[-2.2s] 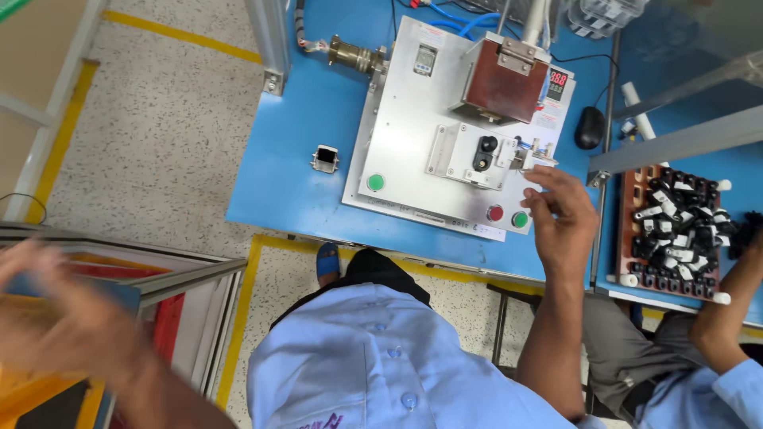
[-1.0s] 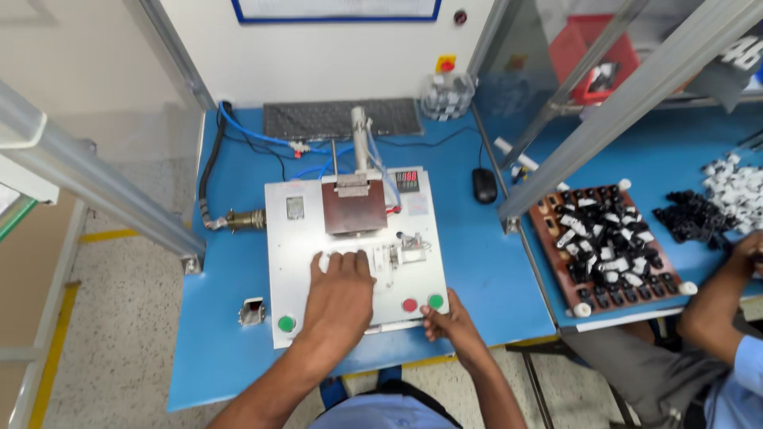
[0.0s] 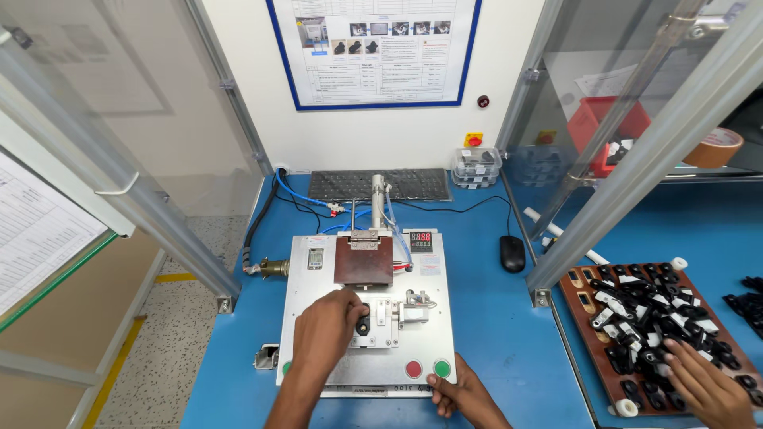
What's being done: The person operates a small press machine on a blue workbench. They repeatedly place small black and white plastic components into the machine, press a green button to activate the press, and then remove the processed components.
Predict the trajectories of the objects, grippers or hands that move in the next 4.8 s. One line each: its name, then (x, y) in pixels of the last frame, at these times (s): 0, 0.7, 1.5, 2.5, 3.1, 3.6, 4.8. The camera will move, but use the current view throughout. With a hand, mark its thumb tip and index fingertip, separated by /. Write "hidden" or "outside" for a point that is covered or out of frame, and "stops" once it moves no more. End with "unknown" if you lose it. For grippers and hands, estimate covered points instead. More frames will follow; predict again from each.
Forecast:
black and white plastic component: (362, 321) (362, 321) (362, 321) (362, 321) (362, 321) (368, 311) (289, 348)
black and white plastic component: hidden hidden hidden hidden (631, 277) (396, 296) (370, 309)
left hand: (367, 310)/(357, 311) (283, 368)/(275, 346) (301, 364)/(295, 340) (298, 364)/(285, 344) (367, 331)/(357, 318) (368, 301)/(361, 286) (290, 356)/(284, 335)
right hand: (430, 377)/(438, 360) (440, 360)/(441, 349) (453, 352)/(450, 337) (619, 332)/(627, 331) (629, 292)/(638, 278) (391, 297)/(384, 277) (365, 312)/(362, 291)

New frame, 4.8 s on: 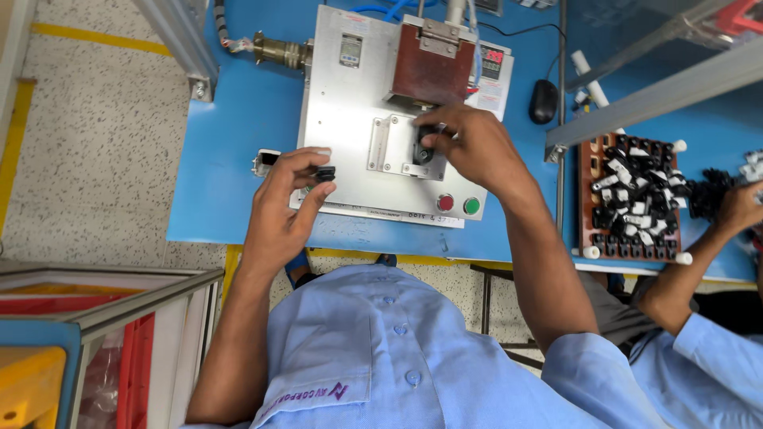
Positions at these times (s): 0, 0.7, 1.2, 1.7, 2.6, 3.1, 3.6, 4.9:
black and white plastic component: (322, 174) (313, 181) (106, 248) hidden hidden hidden hidden hidden
left hand: (332, 187)/(324, 159) (316, 201)/(305, 177) (128, 264)/(82, 259) unknown
right hand: (422, 145)/(422, 117) (426, 149)/(449, 139) (425, 151)/(436, 147) (497, 207)/(508, 188) (484, 203)/(472, 193) (526, 215)/(516, 205) (635, 205)/(658, 210) (505, 206)/(496, 195)

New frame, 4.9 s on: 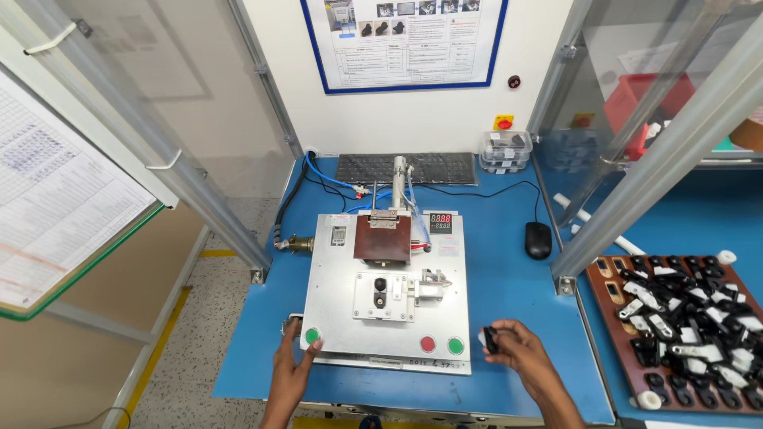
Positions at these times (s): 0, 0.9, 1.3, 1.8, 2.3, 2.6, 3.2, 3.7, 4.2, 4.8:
black and white plastic component: (379, 292) (379, 292) (379, 292) (379, 292) (314, 254) (291, 298) (304, 299) (295, 333) (297, 324) hidden
black and white plastic component: (489, 340) (500, 357) (506, 367) (434, 308) (383, 284) stops
left hand: (322, 338)/(296, 320) (304, 330)/(302, 310) (308, 320)/(296, 296) (369, 293)/(356, 262) (299, 259)/(291, 242) (288, 294)/(288, 280) (301, 301)/(288, 277) (318, 329)/(312, 315) (322, 322)/(316, 311) (397, 281)/(377, 273)
right hand: (500, 334)/(492, 324) (443, 332)/(460, 315) (506, 369)/(516, 354) (443, 314)/(442, 292) (383, 285)/(386, 267) (385, 281)/(400, 272) (396, 300)/(398, 284) (453, 332)/(456, 325) (462, 328)/(465, 325) (614, 333)/(623, 329)

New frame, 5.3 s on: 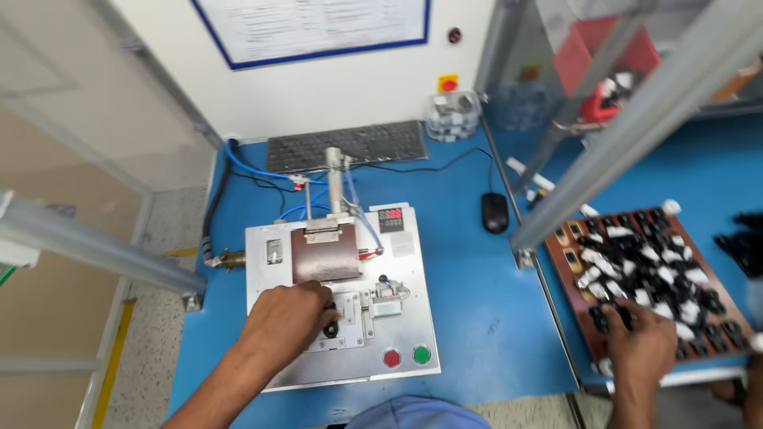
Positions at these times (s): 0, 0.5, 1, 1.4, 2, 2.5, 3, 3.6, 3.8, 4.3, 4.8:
black and white plastic component: hidden hidden hidden (248, 380) (251, 367) (247, 366) (253, 368) (248, 365) (246, 349) (209, 361) (158, 378)
black and white plastic component: (330, 323) (330, 323) (330, 323) (330, 323) (330, 323) (330, 323) (330, 323) (330, 323) (330, 323) (330, 323) (204, 340)
black and white plastic component: (612, 317) (492, 268) (486, 293) (453, 336) (454, 344) (452, 345) (457, 339) (464, 335) (507, 330) (374, 330) (334, 324)
left hand: (334, 319)/(320, 314) (333, 320)/(326, 293) (333, 315)/(312, 307) (281, 371)/(255, 368) (279, 370)/(271, 361) (274, 374)/(266, 364) (281, 377)/(273, 359) (275, 375)/(259, 354) (276, 351)/(252, 336) (343, 323)/(329, 301) (203, 348)/(177, 336)
right hand: (604, 308)/(621, 306) (508, 265)/(498, 252) (485, 285)/(478, 276) (437, 340)/(443, 321) (428, 358)/(439, 328) (427, 360)/(440, 330) (431, 360)/(440, 327) (440, 346)/(453, 319) (496, 327)/(503, 305) (372, 333)/(370, 308) (329, 324)/(334, 303)

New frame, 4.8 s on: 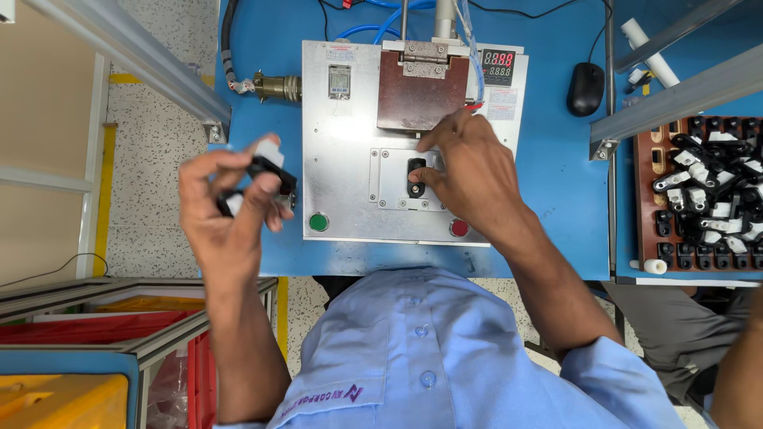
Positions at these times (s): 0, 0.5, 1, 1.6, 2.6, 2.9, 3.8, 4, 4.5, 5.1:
black and white plastic component: (231, 204) (316, 214) hidden hidden hidden hidden hidden hidden hidden hidden
black and white plastic component: (271, 168) (350, 188) (271, 208) (277, 211) (393, 145) (393, 147) (392, 152) (313, 207) (308, 212) (303, 218)
black and white plastic component: hidden hidden hidden hidden hidden hidden (633, 164) (564, 225) (532, 231) (539, 231)
left hand: (280, 177)/(246, 156) (358, 200)/(335, 189) (297, 203)/(288, 199) (312, 219)/(294, 213) (417, 165)/(388, 149) (415, 173)/(394, 138) (408, 172)/(396, 153) (338, 202)/(332, 189) (312, 215)/(305, 205) (332, 224)/(325, 211)
right hand: (415, 175)/(427, 151) (426, 174)/(443, 167) (515, 211)/(529, 187) (498, 223)/(489, 217) (668, 145)/(707, 133) (652, 157)/(680, 147) (629, 159)/(639, 147) (559, 206)/(557, 199) (511, 229)/(516, 209) (517, 231)/(528, 209)

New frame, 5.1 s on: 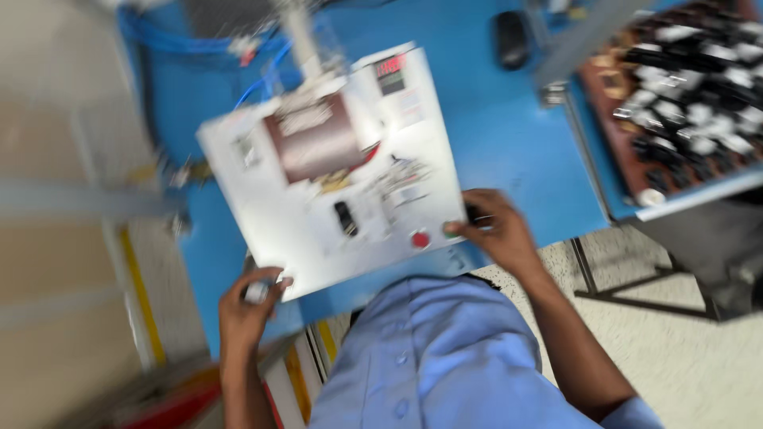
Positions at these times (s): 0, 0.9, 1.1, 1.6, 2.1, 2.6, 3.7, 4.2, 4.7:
black and white plastic component: (256, 291) (207, 277) (139, 325) (210, 340) (235, 325) (230, 302) (250, 260) (267, 211) (257, 212)
black and white plastic component: (346, 218) (266, 235) (195, 273) (244, 292) (234, 302) hidden hidden hidden hidden
black and white plastic component: (476, 216) (312, 230) (306, 235) (311, 229) (311, 227) (318, 237) stops
black and white plastic component: hidden hidden hidden hidden hidden hidden (627, 154) (622, 157) (588, 172)
left hand: (284, 286)/(274, 274) (252, 254)/(223, 238) (179, 293)/(157, 271) (248, 309)/(208, 302) (242, 295)/(211, 295) (259, 290)/(235, 276) (279, 247)/(264, 237) (300, 232)/(270, 202) (283, 228)/(259, 205)
right hand: (456, 224)/(460, 196) (321, 227)/(308, 204) (316, 228)/(308, 193) (318, 224)/(334, 210) (322, 228)/(342, 221) (428, 236)/(432, 206) (533, 191)/(538, 174) (613, 166)/(629, 147) (562, 175)/(577, 163)

